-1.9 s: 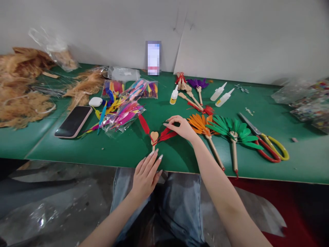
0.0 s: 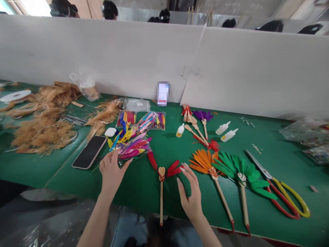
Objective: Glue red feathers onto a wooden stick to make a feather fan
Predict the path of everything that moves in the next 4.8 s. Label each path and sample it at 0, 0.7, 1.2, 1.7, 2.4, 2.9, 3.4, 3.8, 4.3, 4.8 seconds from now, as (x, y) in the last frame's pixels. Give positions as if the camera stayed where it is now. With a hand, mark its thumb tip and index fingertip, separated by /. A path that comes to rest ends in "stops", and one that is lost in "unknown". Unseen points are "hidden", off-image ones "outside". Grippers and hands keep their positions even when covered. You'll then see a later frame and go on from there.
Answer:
clear plastic bag of mostly pink feathers: (134, 148) (133, 150) (142, 147) (156, 155) (164, 164) (162, 165) (160, 165) (160, 166) (161, 169) (161, 169)
left hand: (128, 159)/(118, 150) (115, 160)/(116, 156) (119, 154)/(117, 149) (132, 160)/(139, 153) (143, 157)/(141, 162) (135, 148)/(138, 153) (137, 160)/(139, 152) (140, 167)/(146, 160) (142, 169)/(141, 164) (148, 179)/(151, 172)
right hand: (181, 183)/(181, 171) (143, 146)/(149, 138) (154, 141)/(157, 143) (170, 153)/(167, 154) (182, 162)/(180, 166) (181, 165)/(179, 167) (179, 167)/(176, 169) (178, 169)/(176, 171) (180, 171)/(177, 174) (180, 170)/(178, 175)

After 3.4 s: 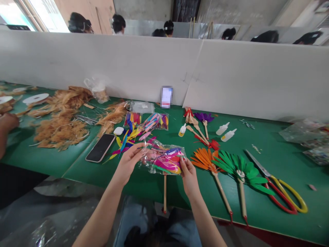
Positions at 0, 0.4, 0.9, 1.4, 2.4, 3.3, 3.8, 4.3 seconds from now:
left hand: (145, 151)/(147, 145) (148, 156)/(153, 151) (149, 158)/(149, 155) (155, 167)/(157, 161) (149, 156)/(150, 157) (155, 159)/(155, 160) (153, 158)/(153, 162) (153, 160)/(153, 163)
right hand: (181, 159)/(179, 162) (181, 161)/(178, 163) (182, 162)/(180, 166) (182, 161)/(180, 166) (180, 162)/(177, 165) (173, 165)/(173, 164) stops

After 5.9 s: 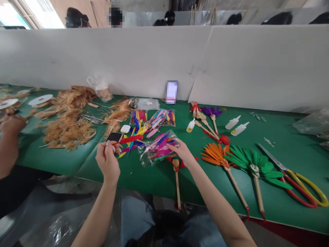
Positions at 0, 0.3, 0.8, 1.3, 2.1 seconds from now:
clear plastic bag of mostly pink feathers: (159, 148) (144, 144) stops
single red feather: (130, 139) (142, 141) (164, 146) (181, 152) (177, 149)
left hand: (110, 143)/(115, 145) (123, 143)/(128, 146) (162, 141)/(163, 146) (179, 147)/(178, 149) (177, 143)/(175, 146)
right hand: (167, 145)/(169, 140) (156, 140)/(160, 130) (164, 151)/(163, 153) (182, 145)/(185, 149) (178, 155)/(178, 158)

